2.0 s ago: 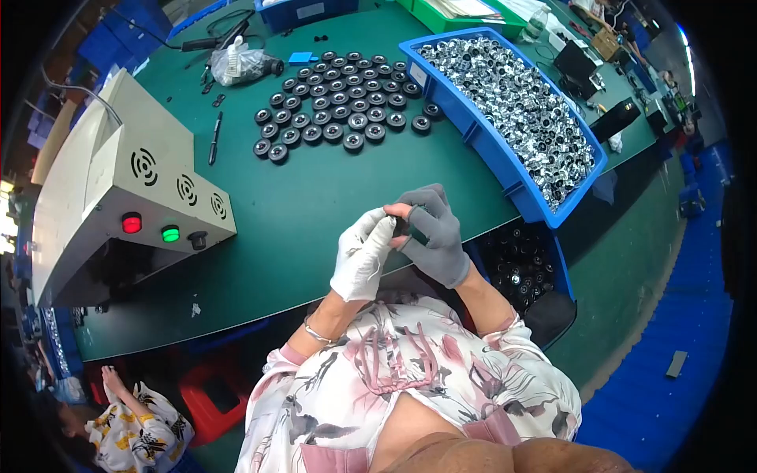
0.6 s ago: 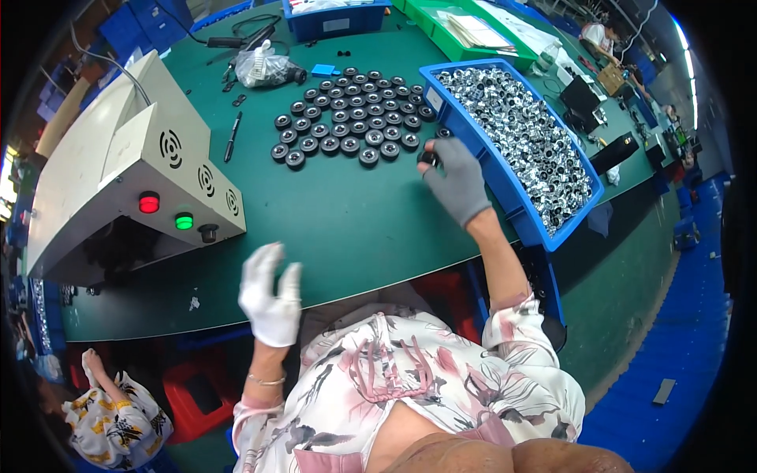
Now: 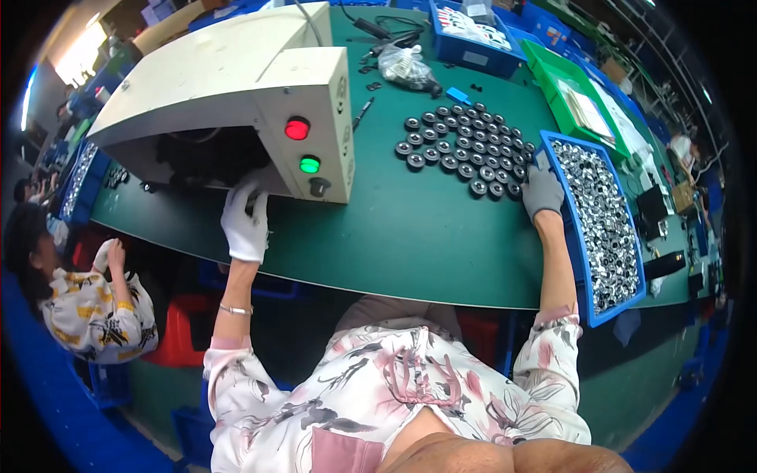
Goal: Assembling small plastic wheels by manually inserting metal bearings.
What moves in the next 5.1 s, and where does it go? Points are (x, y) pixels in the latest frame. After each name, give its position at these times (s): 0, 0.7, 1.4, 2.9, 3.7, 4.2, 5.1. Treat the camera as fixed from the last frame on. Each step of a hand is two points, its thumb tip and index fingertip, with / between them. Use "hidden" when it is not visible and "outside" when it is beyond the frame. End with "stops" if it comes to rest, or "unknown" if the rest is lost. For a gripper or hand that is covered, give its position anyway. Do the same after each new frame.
left hand: (261, 193)/(255, 182) (233, 154)/(244, 134) (256, 133)/(253, 120) (456, 251)/(472, 252) (461, 249)/(476, 254) (469, 272)/(457, 222) (472, 290)/(448, 223)
right hand: (526, 183)/(532, 181) (567, 208)/(573, 198) (608, 226)/(609, 220) (509, 266)/(510, 249) stops

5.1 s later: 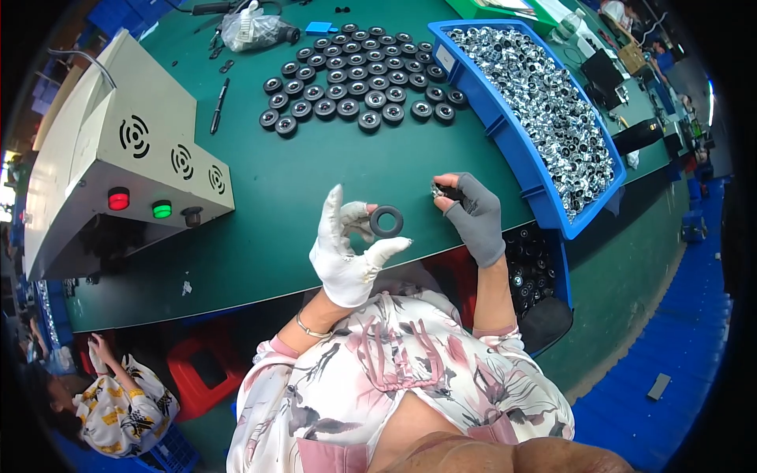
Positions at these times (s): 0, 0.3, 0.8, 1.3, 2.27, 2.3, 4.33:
black rubber tire: (386, 221) (386, 221) (385, 219) (382, 208) (369, 201) (369, 201) (381, 212)
left hand: (402, 244)/(334, 186) (407, 243)/(336, 185) (405, 239)/(338, 185) (394, 222)/(350, 176) (340, 235)/(323, 209) (341, 235)/(323, 209) (369, 225)/(377, 187)

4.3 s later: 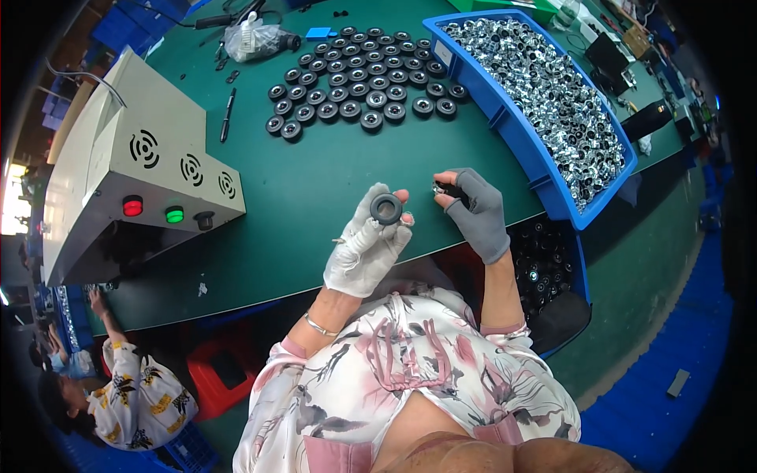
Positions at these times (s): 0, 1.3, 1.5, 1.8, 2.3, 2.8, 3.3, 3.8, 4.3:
black rubber tire: (386, 209) (408, 212) (410, 212) (418, 216) (414, 215) (412, 211) (424, 219) (415, 228) (409, 215)
chrome wheel hub: (439, 188) (420, 219) (416, 224) (423, 220) (418, 219) (415, 213) (423, 224) (418, 221) (412, 218)
left hand: (372, 222)/(381, 185) (396, 214)/(405, 205) (400, 216)/(409, 206) (410, 218)/(423, 211) (408, 216)/(423, 212) (406, 214)/(419, 213) (422, 232)/(418, 211) (415, 236)/(407, 223) (409, 216)/(410, 207)
right hand: (443, 199)/(440, 179) (423, 226)/(435, 208) (422, 230)/(429, 216) (429, 222)/(435, 215) (430, 222)/(431, 213) (430, 222)/(434, 221) (428, 233)/(424, 205) (419, 241)/(420, 218) (414, 232)/(422, 213)

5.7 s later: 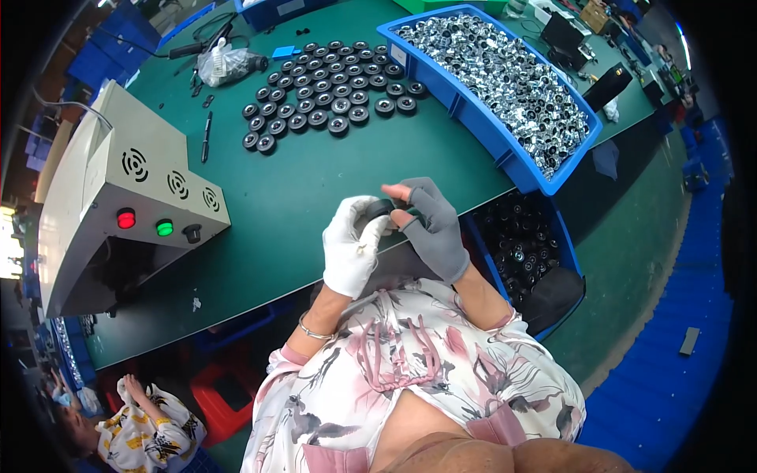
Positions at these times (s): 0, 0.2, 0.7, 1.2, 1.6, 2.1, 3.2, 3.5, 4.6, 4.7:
left hand: (387, 219)/(376, 199) (379, 216)/(368, 197) (378, 215)/(369, 196) (374, 215)/(369, 194) (373, 215)/(353, 186) (378, 214)/(370, 188) (359, 200)/(390, 201) (360, 200)/(392, 201) (391, 222)/(379, 198) (395, 226)/(383, 200)
right hand: (399, 210)/(391, 191) (396, 212)/(388, 195) (390, 214)/(378, 192) (390, 216)/(374, 199) (393, 206)/(383, 194) (391, 225)/(384, 191) (378, 232)/(380, 199) (381, 232)/(381, 198) (404, 222)/(398, 196) (405, 218)/(394, 201)

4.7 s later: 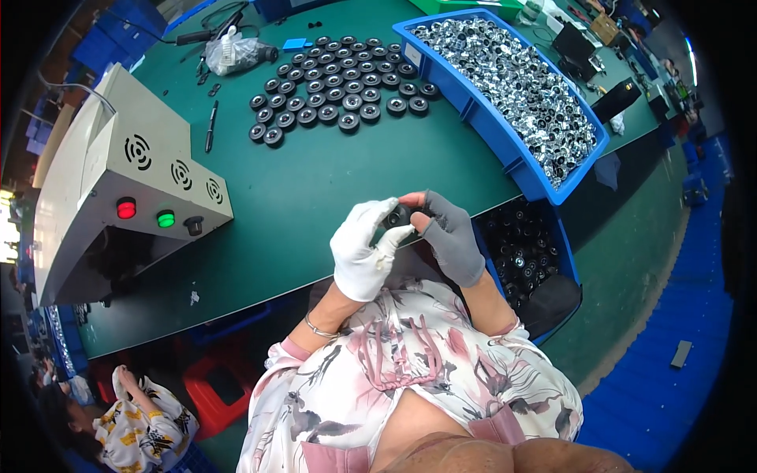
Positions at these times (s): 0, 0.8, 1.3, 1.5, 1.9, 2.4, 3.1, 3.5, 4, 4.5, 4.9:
left hand: (403, 227)/(393, 201) (402, 230)/(391, 200) (390, 212)/(391, 207) (385, 207)/(394, 211) (393, 216)/(403, 213) (386, 220)/(412, 216) (375, 212)/(407, 209) (377, 219)/(400, 220) (382, 223)/(399, 221) stops
right hand: (414, 220)/(403, 202) (411, 220)/(400, 199) (405, 223)/(401, 204) (406, 225)/(401, 207) (414, 225)/(402, 201) (402, 236)/(397, 207) (399, 236)/(398, 209) (397, 237)/(403, 205) (410, 226)/(402, 210) (401, 242)/(402, 209) (398, 246)/(397, 209)

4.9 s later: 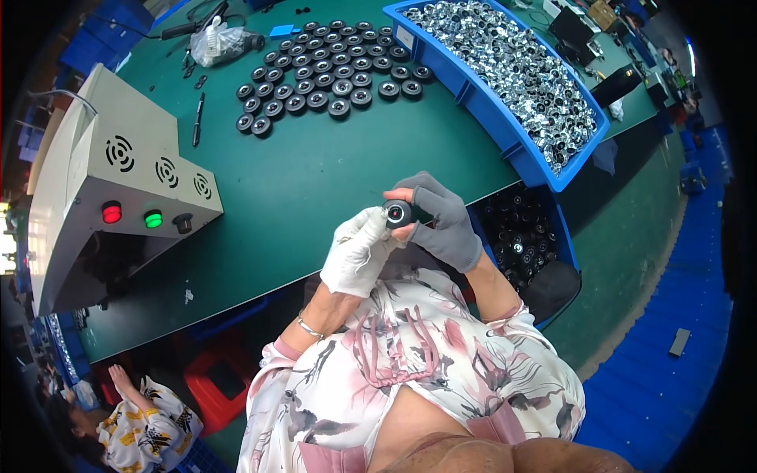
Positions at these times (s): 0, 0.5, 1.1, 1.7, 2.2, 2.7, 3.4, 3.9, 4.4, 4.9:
black rubber tire: (396, 213) (355, 198) (300, 119) (290, 114) stops
chrome wheel hub: (395, 213) (355, 198) (301, 118) (290, 113) stops
black rubber tire: hidden hidden hidden hidden hidden hidden (147, 256) (309, 226) (359, 205) (372, 192)
chrome wheel hub: hidden hidden hidden hidden hidden hidden hidden (495, 49) (432, 156) (412, 186)
left hand: (377, 212)/(395, 214) (353, 196)/(365, 189) (201, 276)/(199, 264) (158, 212)/(144, 197) (168, 167)/(153, 151) (161, 174)/(153, 162) (144, 256)/(135, 243) (293, 239)/(303, 207) (344, 221)/(350, 182) (358, 206)/(364, 172)
right hand: (393, 236)/(391, 197) (377, 207)/(359, 175) (316, 124)/(313, 104) (326, 124)/(326, 107) (521, 90)/(525, 84) (522, 69)/(524, 70) (482, 51)/(479, 51) (494, 56)/(498, 52) (440, 167)/(431, 143) (414, 195)/(411, 178)

